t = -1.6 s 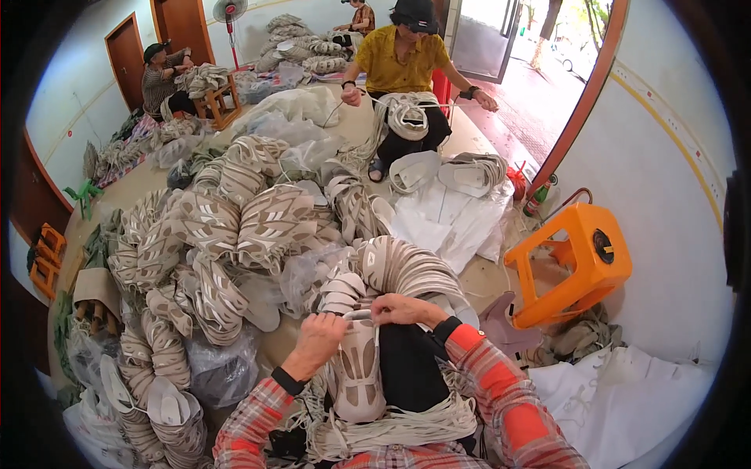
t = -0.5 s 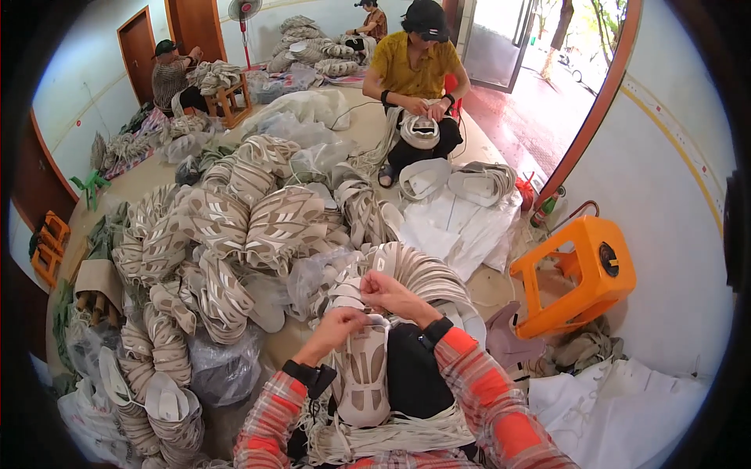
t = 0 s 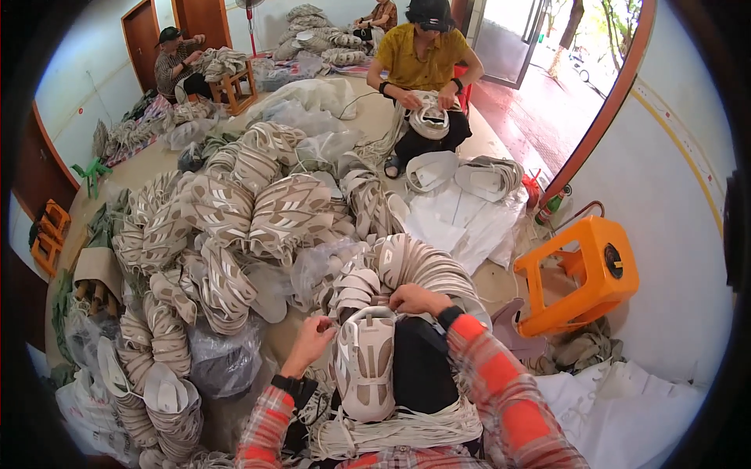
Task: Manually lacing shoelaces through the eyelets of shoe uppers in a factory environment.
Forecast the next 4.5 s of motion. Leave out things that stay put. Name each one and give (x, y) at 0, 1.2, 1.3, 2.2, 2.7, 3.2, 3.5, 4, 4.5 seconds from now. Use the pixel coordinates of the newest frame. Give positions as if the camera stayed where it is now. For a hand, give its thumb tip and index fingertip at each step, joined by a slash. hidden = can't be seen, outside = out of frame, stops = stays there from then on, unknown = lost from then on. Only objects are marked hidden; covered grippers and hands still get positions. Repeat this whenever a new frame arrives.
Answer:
beige and white shoe upper: (367, 366) (373, 369) (375, 369) (395, 382) (395, 382) (395, 382) (395, 382) (378, 372) (374, 365)
flat off-white shoelace: hidden hidden hidden (390, 434) (283, 371) (521, 386) (347, 416) (375, 382) (377, 378)
left hand: (335, 329)/(333, 324) (362, 329)/(365, 315) (360, 334)/(359, 315) (320, 442)/(329, 436) unknown
right hand: (394, 304)/(392, 300) (373, 325)/(372, 315) (375, 333)/(375, 323) (447, 436)/(435, 437) (509, 358)/(504, 355) (555, 359)/(553, 355) (551, 358)/(548, 352) (390, 380)/(388, 375) (392, 381)/(390, 374)

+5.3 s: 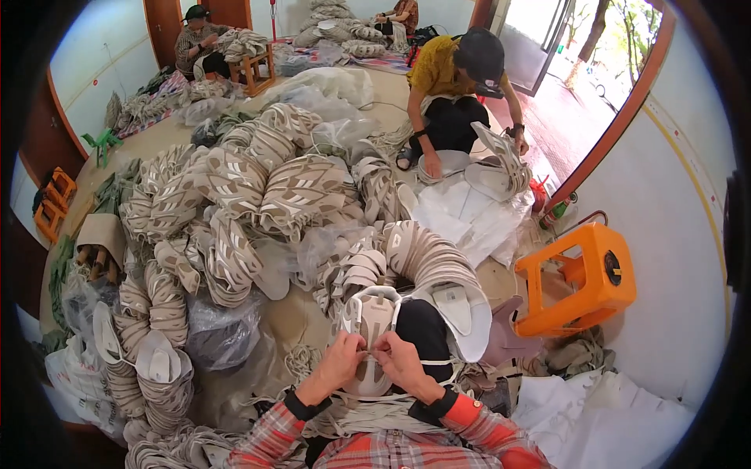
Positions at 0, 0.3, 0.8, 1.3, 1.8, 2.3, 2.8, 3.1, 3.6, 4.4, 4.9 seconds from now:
beige and white shoe upper: (372, 338) (366, 343) (366, 343) (366, 343) (375, 348) (386, 324) (386, 324) (386, 324) (375, 342) (374, 346) (385, 343)
flat off-white shoelace: (370, 352) (362, 348) (366, 354) (366, 358) (423, 341) (407, 357) (407, 362) (409, 366) (423, 295) (324, 286) (392, 356)
left hand: (361, 353)/(362, 342) (256, 299)/(256, 296) (63, 272)/(56, 268) (225, 316)/(234, 310) (366, 319)/(363, 319) (397, 315)/(407, 318) (402, 339)/(407, 328) (405, 346)/(414, 331) (371, 391)/(376, 381) (348, 335)/(345, 341) (291, 347)/(291, 349)
right hand: (378, 352)/(381, 345) (430, 381)/(428, 363) (572, 372)/(570, 367) (487, 375)/(475, 370) (546, 336)/(535, 315) (437, 327)/(429, 324) (413, 334)/(407, 327) (410, 343)/(407, 337) (356, 203)/(356, 209) (237, 173)/(249, 169) (479, 344)/(471, 330)

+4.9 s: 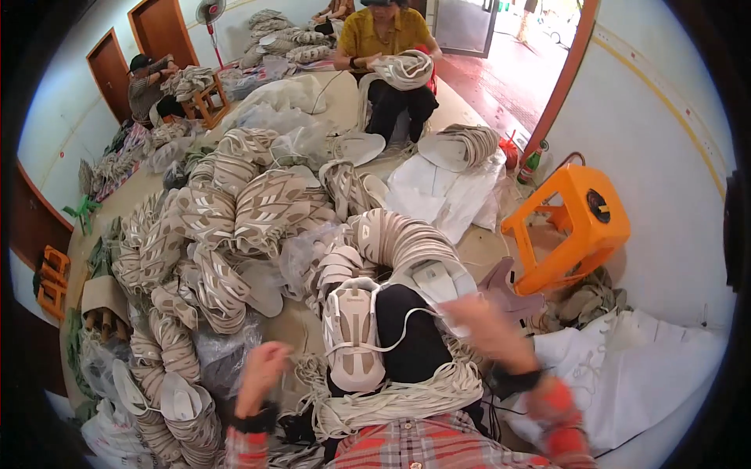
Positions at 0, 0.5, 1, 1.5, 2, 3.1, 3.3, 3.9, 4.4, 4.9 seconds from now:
left hand: (279, 361)/(281, 363) (354, 341)/(360, 343) (353, 345)/(363, 349) (361, 352)/(363, 352) (353, 332)/(353, 333) (358, 351)/(355, 346) (358, 346)/(356, 342) (359, 346)/(358, 341) (343, 303)/(341, 294) (330, 323)/(335, 330)
right hand: (450, 316)/(438, 304) (373, 352)/(374, 349) (362, 355)/(365, 349) (367, 348)/(372, 353) (377, 353)/(376, 351) (373, 358)/(373, 352) (377, 355)/(374, 348) (373, 359)/(379, 357) (393, 358)/(388, 352) (403, 360)/(401, 355)

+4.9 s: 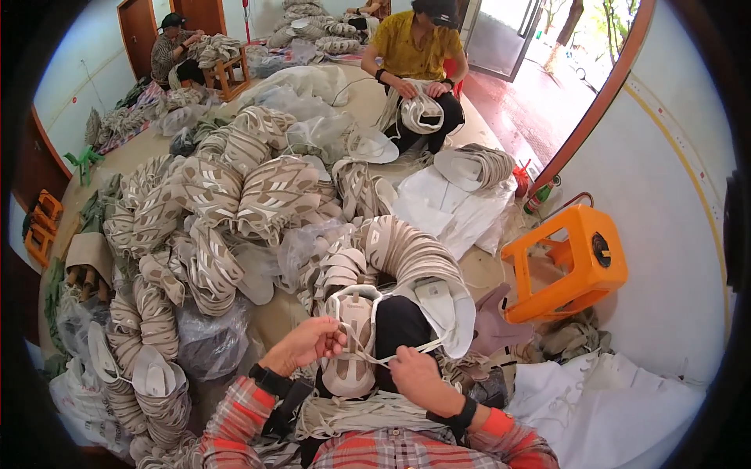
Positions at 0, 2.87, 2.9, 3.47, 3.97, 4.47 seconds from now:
flat off-white shoelace: (368, 355) (341, 321) (341, 321) (299, 345) (270, 342) (291, 348)
left hand: (336, 323)/(340, 331) (331, 353)/(329, 346) (330, 353)/(329, 346) (287, 351)/(292, 344) (200, 378)/(206, 380) (205, 198)/(213, 198)
right hand: (402, 373)/(401, 367) (323, 278)/(324, 279) (330, 275)/(330, 273) (306, 340)/(307, 335) (333, 305)/(340, 316) (288, 234)/(292, 248)

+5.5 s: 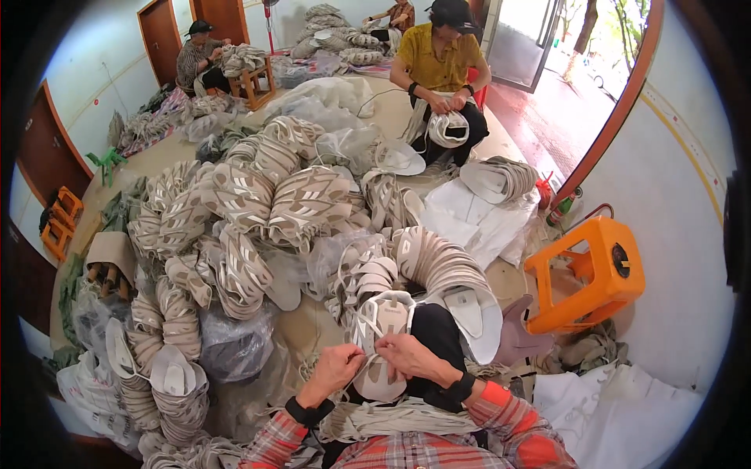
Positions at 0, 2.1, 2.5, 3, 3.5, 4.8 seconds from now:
flat off-white shoelace: (368, 358) (372, 349) (400, 348) (388, 341) (386, 341) (387, 350)
left hand: (362, 355)/(361, 354) (273, 344)/(250, 319) (332, 351)/(334, 343) (364, 355)/(364, 344) (366, 358)/(364, 341) (385, 343)/(386, 348)
right hand: (381, 349)/(380, 355) (489, 276)/(485, 272) (606, 294)/(603, 295) (420, 341)/(417, 334) (439, 304)/(442, 309) (395, 356)/(398, 352)

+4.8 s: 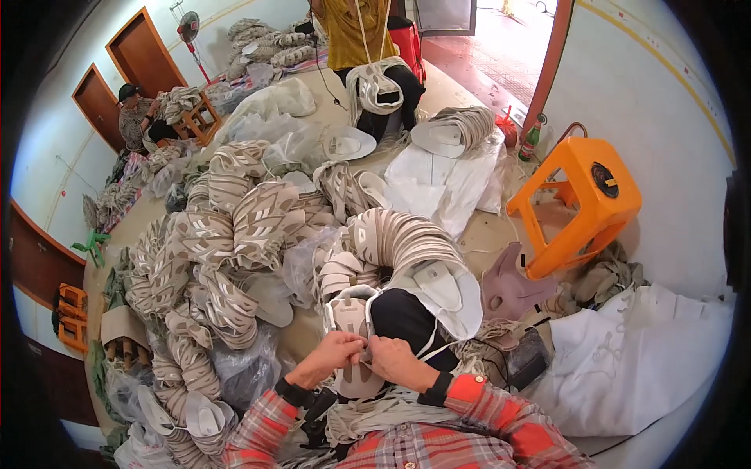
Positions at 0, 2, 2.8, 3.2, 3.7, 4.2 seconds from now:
flat off-white shoelace: (366, 349) (291, 342) (262, 347) (225, 365) (320, 359) (340, 343)
left hand: (360, 343)/(365, 347) (97, 338)/(95, 330) (64, 314)/(67, 316) (72, 315)/(75, 315) (283, 328)/(287, 325) (331, 340)/(329, 339)
right hand: (376, 353)/(378, 348) (381, 353)/(385, 351) (349, 344)/(348, 337) (304, 369)/(308, 364) (342, 381)/(335, 367) (346, 343)/(342, 334)

